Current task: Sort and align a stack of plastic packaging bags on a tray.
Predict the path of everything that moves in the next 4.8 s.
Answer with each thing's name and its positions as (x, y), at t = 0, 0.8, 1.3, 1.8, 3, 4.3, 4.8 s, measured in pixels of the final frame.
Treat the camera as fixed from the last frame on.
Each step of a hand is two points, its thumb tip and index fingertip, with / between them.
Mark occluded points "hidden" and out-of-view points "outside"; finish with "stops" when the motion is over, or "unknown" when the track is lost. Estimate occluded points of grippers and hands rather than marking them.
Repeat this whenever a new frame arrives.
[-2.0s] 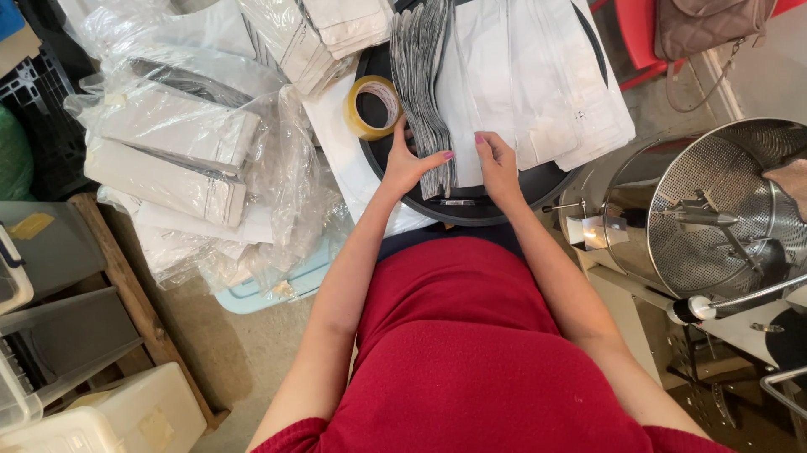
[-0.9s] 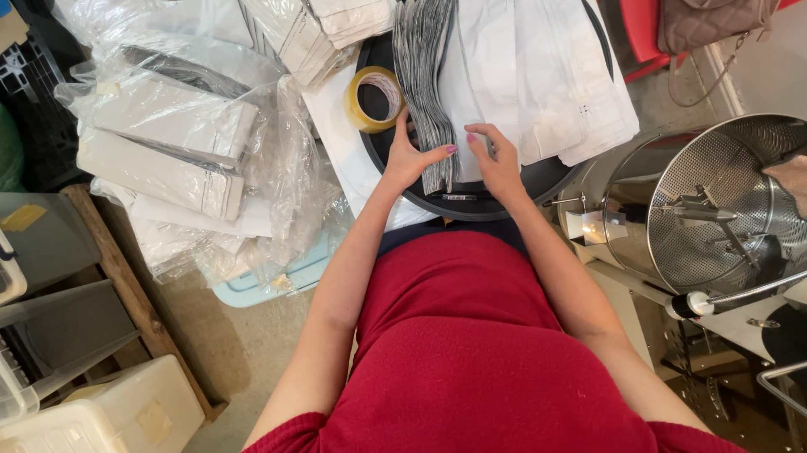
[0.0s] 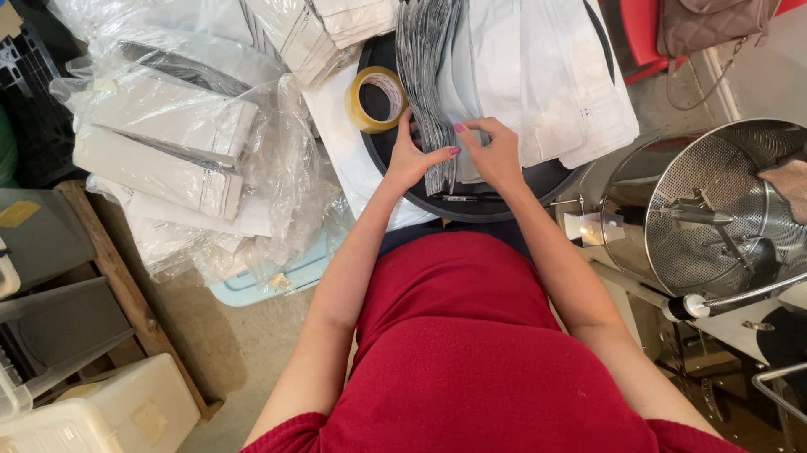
right hand: (461, 128)/(458, 125) (463, 126)/(459, 130) (460, 129)/(458, 129) (472, 127)/(462, 125) (480, 135)/(458, 132) (455, 133)/(454, 128) (463, 130)/(450, 128)

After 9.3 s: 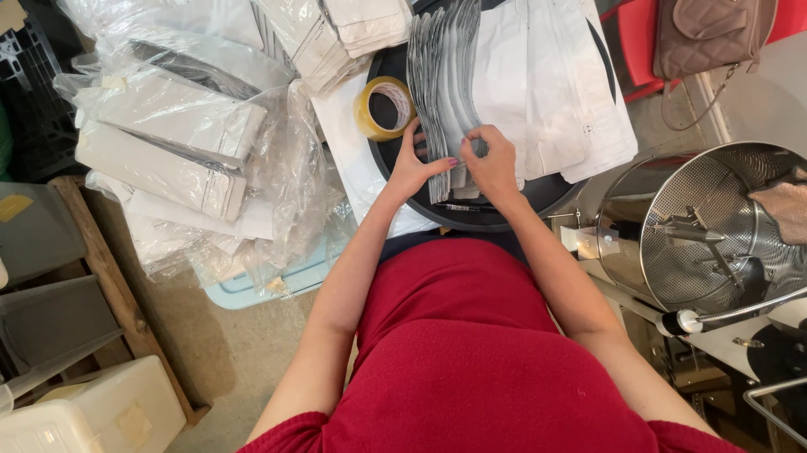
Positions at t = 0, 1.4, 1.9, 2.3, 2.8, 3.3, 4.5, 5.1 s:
right hand: (466, 137)/(467, 139) (440, 148)/(448, 137) (450, 143)/(457, 123) (442, 142)/(454, 128) (459, 138)/(448, 133) (446, 142)/(451, 131) (443, 139)/(449, 128) (458, 135)/(447, 127)

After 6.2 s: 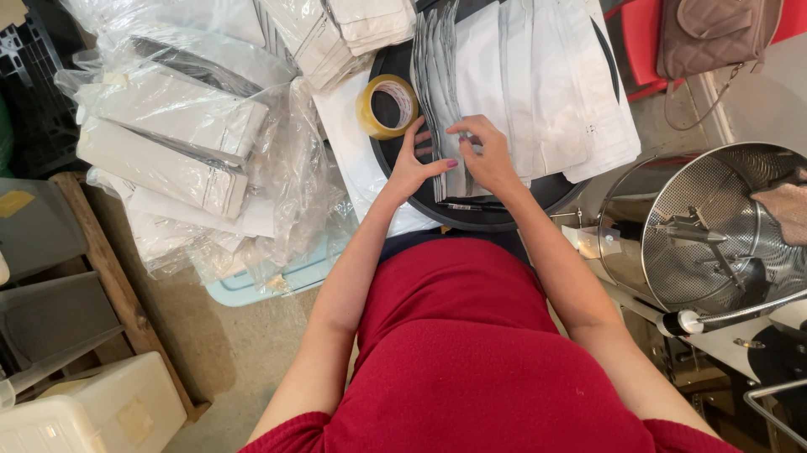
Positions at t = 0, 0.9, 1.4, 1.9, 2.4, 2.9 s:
right hand: (461, 136)/(449, 130) (440, 138)/(444, 129) (452, 132)/(447, 123) (432, 142)/(442, 124) (450, 131)/(453, 106) (435, 129)/(450, 103)

